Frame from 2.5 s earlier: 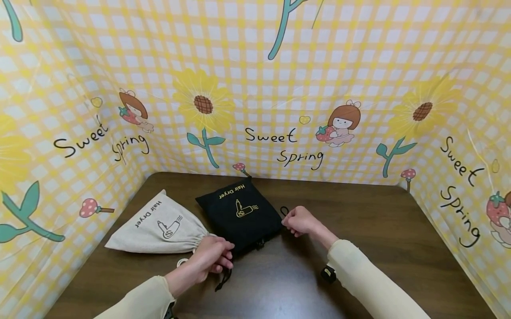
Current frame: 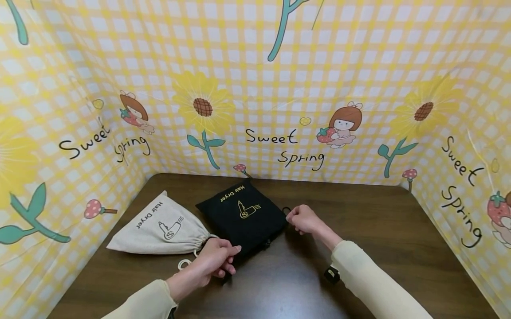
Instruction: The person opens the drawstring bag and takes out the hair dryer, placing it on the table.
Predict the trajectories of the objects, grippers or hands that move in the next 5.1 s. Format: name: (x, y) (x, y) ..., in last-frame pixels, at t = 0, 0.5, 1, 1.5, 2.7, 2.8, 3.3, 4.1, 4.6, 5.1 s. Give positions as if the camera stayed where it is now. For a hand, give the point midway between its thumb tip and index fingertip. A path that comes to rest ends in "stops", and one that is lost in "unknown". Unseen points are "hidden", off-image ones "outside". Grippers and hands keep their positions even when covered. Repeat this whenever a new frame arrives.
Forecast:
black drawstring bag: (243, 216) (245, 217) (247, 219) (250, 221) (257, 220) (258, 221) (259, 222) (259, 223) (259, 227) (260, 227)
left hand: (230, 250) (240, 251) (250, 252) (259, 253) (260, 242) (247, 227) (214, 213) (214, 225) (213, 233) (216, 223)
right hand: (280, 219) (286, 217) (284, 223) (284, 230) (289, 230) stops

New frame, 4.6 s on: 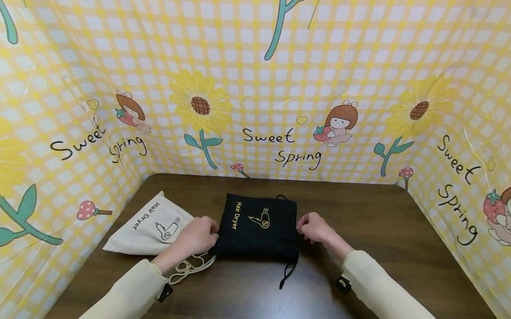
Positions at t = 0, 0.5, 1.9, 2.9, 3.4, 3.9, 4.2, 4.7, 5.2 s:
left hand: (210, 233) (214, 223) stops

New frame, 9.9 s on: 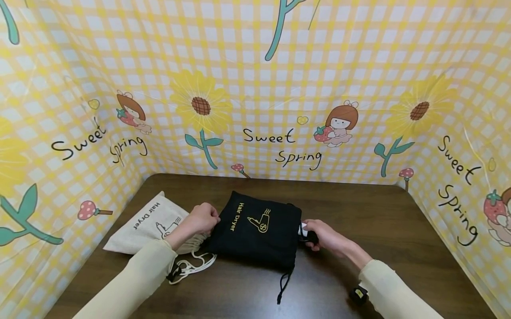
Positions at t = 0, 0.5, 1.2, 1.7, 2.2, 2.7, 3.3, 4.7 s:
right hand: (292, 229) (296, 230) (297, 231) (299, 232) (300, 232) (302, 232) (303, 232) (306, 232)

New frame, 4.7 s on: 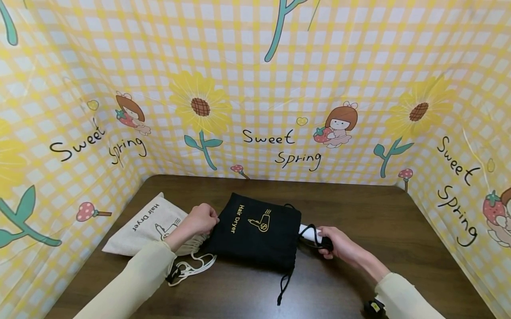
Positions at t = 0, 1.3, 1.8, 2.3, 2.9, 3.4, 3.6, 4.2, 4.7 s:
right hand: (306, 233) (308, 235) (310, 235) (311, 236) (313, 236) (314, 237) stops

